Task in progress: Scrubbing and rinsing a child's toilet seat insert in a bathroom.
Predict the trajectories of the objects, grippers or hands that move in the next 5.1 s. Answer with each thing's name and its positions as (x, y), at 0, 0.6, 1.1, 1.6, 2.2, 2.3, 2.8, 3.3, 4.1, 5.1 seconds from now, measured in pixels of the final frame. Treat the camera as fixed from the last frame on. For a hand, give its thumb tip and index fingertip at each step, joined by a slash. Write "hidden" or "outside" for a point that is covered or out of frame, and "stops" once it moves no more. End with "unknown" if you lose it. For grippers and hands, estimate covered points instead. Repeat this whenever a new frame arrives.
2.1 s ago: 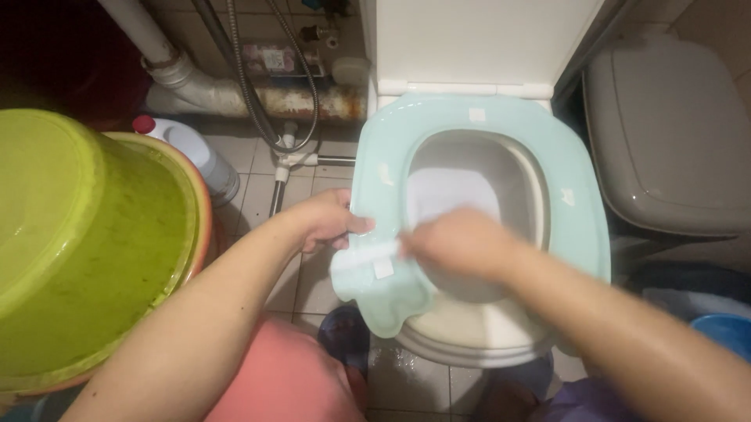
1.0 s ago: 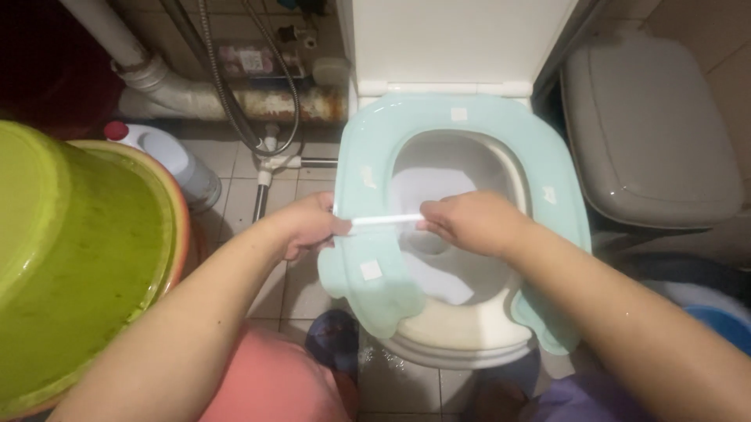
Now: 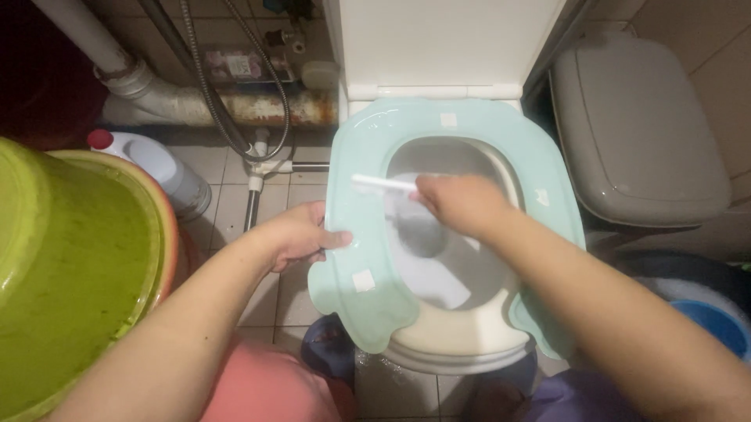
white scrub brush: (390, 185) (358, 216) (393, 148) (363, 176) (400, 132) (380, 148) (355, 162) (429, 113) (401, 119) (449, 115)
left hand: (350, 239)/(356, 227) (352, 238)/(356, 228) (352, 237)/(354, 232) (353, 239)/(351, 228) (354, 237)/(352, 229) (355, 237)/(350, 228) (353, 241)/(348, 231) (353, 240)/(349, 228) (352, 240)/(344, 230) (345, 238)/(379, 150)
right hand: (416, 199)/(426, 201) (390, 235)/(401, 233) (420, 171)/(424, 176) (398, 190)/(404, 188) (416, 168)/(417, 169) (415, 165)/(417, 168) (387, 182)/(393, 186) (437, 149)/(440, 151) (428, 145)/(429, 149) (460, 141)/(463, 147)

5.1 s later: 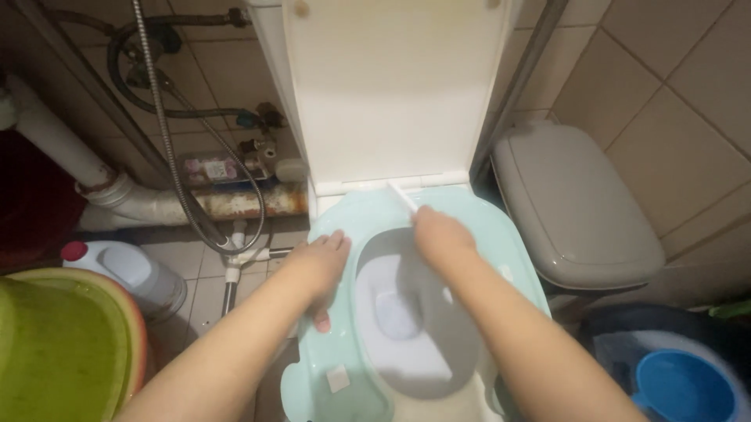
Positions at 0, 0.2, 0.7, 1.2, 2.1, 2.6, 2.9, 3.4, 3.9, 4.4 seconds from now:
white scrub brush: (405, 199) (358, 227) (403, 195) (369, 221) (409, 204) (422, 219) (443, 215) (471, 197) (448, 210) (456, 214)
left hand: (317, 328)/(344, 236) (315, 325)/(342, 240) (315, 326)/(344, 235) (311, 320)/(341, 238) (312, 324)/(344, 233) (316, 323)/(345, 234) (333, 276)/(335, 260) (383, 231)/(361, 220) stops
right hand: (417, 221)/(422, 225) (385, 250)/(389, 251) (415, 223)/(419, 227) (403, 241)/(403, 239) (422, 237)/(424, 238) (459, 239)/(459, 240) (478, 242)/(479, 240) (483, 229)/(482, 230) (472, 233)/(474, 235) (474, 237)/(475, 238)

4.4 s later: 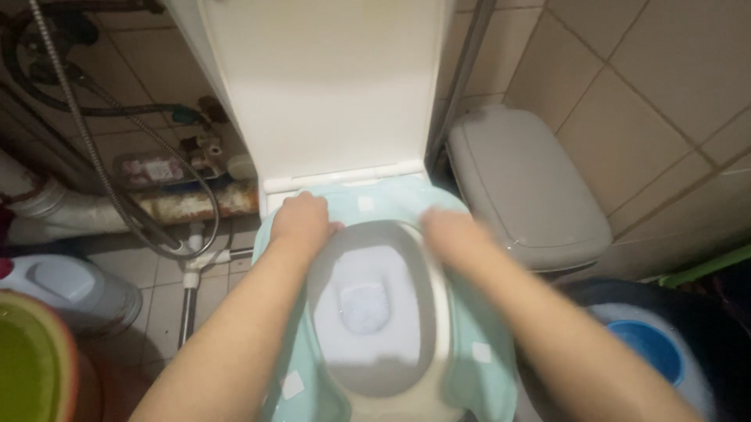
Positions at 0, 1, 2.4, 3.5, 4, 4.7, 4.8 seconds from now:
mint green toilet seat insert: (365, 204) (364, 205) (364, 206) (349, 211) (342, 211) (362, 204) (352, 207)
white scrub brush: (411, 207) (410, 201) (317, 211) (418, 196) (381, 227) (460, 196) (459, 194)
left hand: (341, 231)/(317, 219) (338, 232)/(316, 217) (321, 268)/(309, 251) (297, 239)/(283, 216) (293, 236)/(277, 211) (336, 231)/(346, 223) (321, 231)/(338, 218)
right hand: (429, 230)/(431, 230) (424, 234)/(428, 235) (344, 234)/(349, 235) (430, 235)/(431, 233) (411, 241)/(413, 242) (473, 217)/(478, 222) (472, 220)/(478, 223)

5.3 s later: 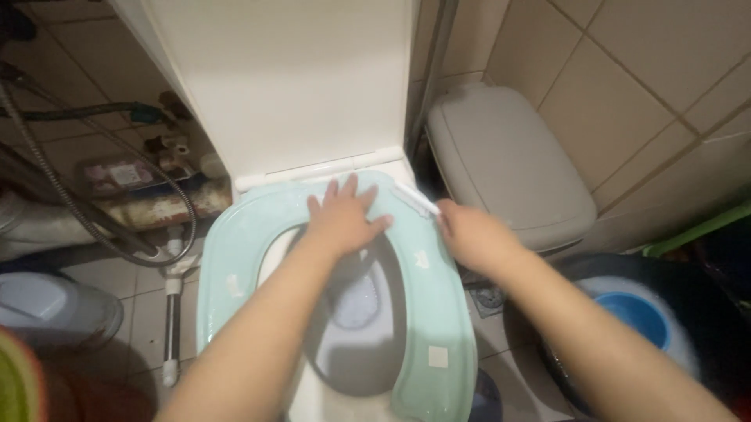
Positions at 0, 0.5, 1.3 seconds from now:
white scrub brush: (418, 200) (419, 201) (419, 226)
left hand: (389, 222)/(373, 186) (360, 221)/(377, 191) (372, 241)/(379, 188)
right hand: (439, 218)/(444, 219) (452, 229)/(432, 193) (472, 248)/(438, 214)

